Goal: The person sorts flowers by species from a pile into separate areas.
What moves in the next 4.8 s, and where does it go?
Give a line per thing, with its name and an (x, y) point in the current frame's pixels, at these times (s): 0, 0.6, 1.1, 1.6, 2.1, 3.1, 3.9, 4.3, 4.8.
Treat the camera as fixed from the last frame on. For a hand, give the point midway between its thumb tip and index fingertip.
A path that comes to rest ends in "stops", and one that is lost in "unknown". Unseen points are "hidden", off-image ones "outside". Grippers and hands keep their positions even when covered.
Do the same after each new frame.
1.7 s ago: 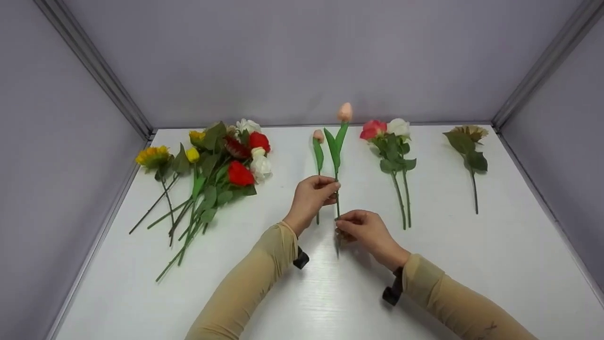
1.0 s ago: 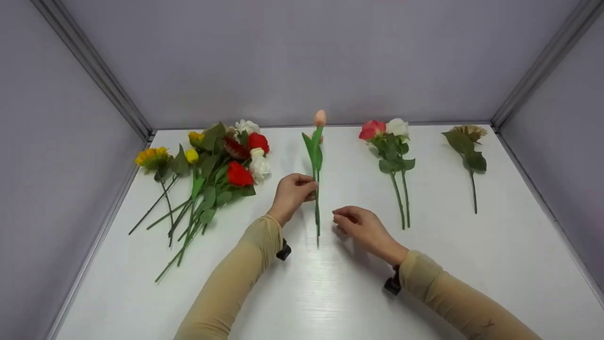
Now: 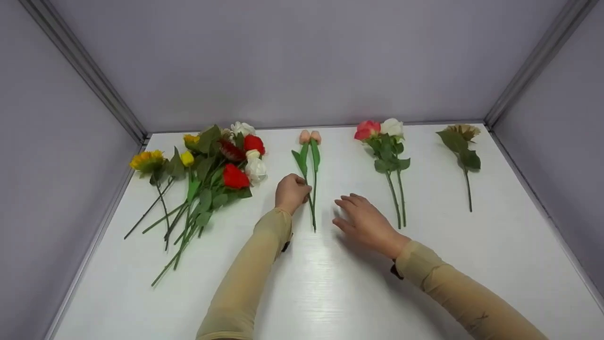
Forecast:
yellow sunflower: (159, 190) (159, 190) (159, 190) (159, 190) (158, 189) (197, 158) (336, 176) (348, 174) (347, 172)
left hand: (309, 183) (305, 178) (240, 174) (162, 202) (169, 208) (211, 175) (335, 202) (343, 217) (346, 225)
right hand: (335, 210) (333, 209) (300, 217) (251, 241) (250, 248) (299, 202) (334, 182) (346, 180) (345, 185)

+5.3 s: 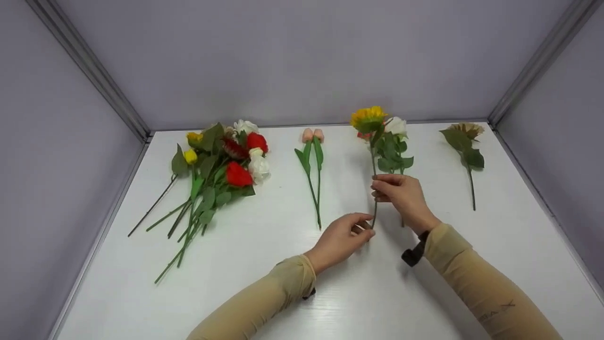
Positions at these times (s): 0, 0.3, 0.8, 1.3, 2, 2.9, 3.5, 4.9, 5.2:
yellow sunflower: (374, 163) (419, 153) (467, 151) (458, 167) (463, 168) stops
left hand: (374, 223) (400, 239) (419, 255) (420, 263) (420, 265) (358, 216) (241, 183) (195, 206) (192, 202)
right hand: (372, 179) (417, 166) (464, 162) (459, 175) (468, 176) (416, 163) (335, 189) (249, 244) (253, 240)

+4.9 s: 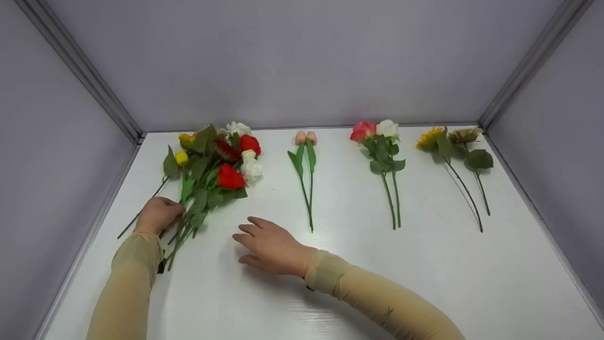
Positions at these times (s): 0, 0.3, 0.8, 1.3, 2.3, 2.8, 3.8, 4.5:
yellow tulip: (185, 193) (182, 192) (184, 181) (291, 186) (329, 181) (326, 178) (320, 177) (321, 176)
left hand: (186, 208) (184, 204) (190, 188) (295, 197) (321, 235) (318, 225) (310, 208) (296, 195)
right hand: (240, 246) (244, 243) (262, 225) (298, 186) (328, 178) (326, 177) (328, 185) (322, 189)

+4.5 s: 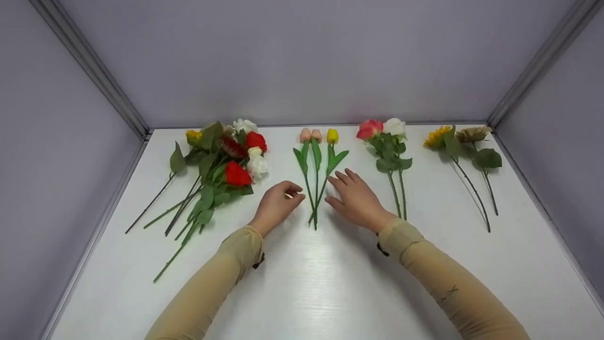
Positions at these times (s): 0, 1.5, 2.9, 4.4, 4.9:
yellow sunflower: (173, 175) (174, 176) (298, 143) (382, 168) (474, 157)
left hand: (302, 192) (153, 210) (285, 194) (377, 233) (415, 255)
right hand: (328, 187) (243, 247) (323, 173) (380, 180) (471, 168)

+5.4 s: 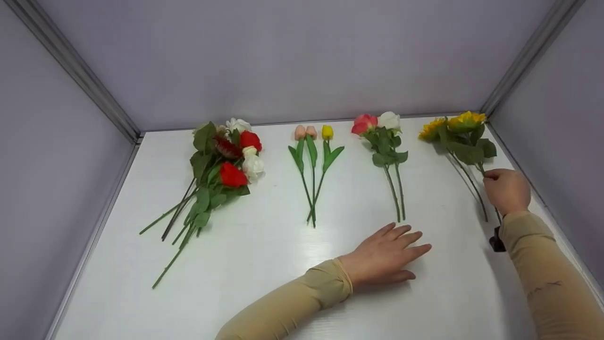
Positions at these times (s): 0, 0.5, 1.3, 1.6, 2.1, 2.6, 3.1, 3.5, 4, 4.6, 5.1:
dark red sunflower: (200, 177) (200, 177) (200, 177) (200, 177) (200, 177) (200, 177) (198, 174) (204, 165) (254, 159) (325, 163) (340, 167)
right hand: (483, 175) (477, 178) (419, 166) (367, 186) (296, 219) (257, 238) (262, 234) (271, 225) (306, 193) (324, 178) (336, 181)

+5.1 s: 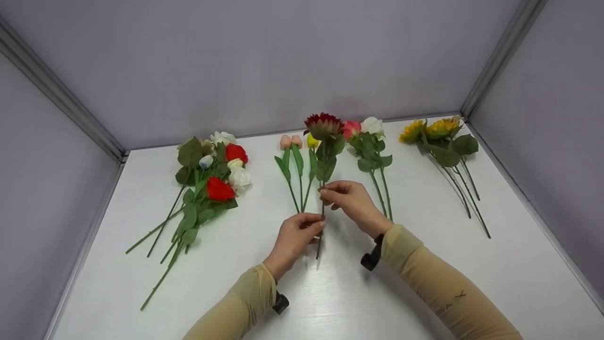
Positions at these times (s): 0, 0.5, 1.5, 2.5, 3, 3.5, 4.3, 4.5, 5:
dark red sunflower: (324, 176) (331, 174) (447, 151) (453, 156) (453, 161) stops
left hand: (325, 220) (336, 234) (411, 259) unknown
right hand: (321, 189) (331, 187) (440, 159) (452, 159) (451, 167) (450, 162) (408, 165) (395, 171) (355, 192)

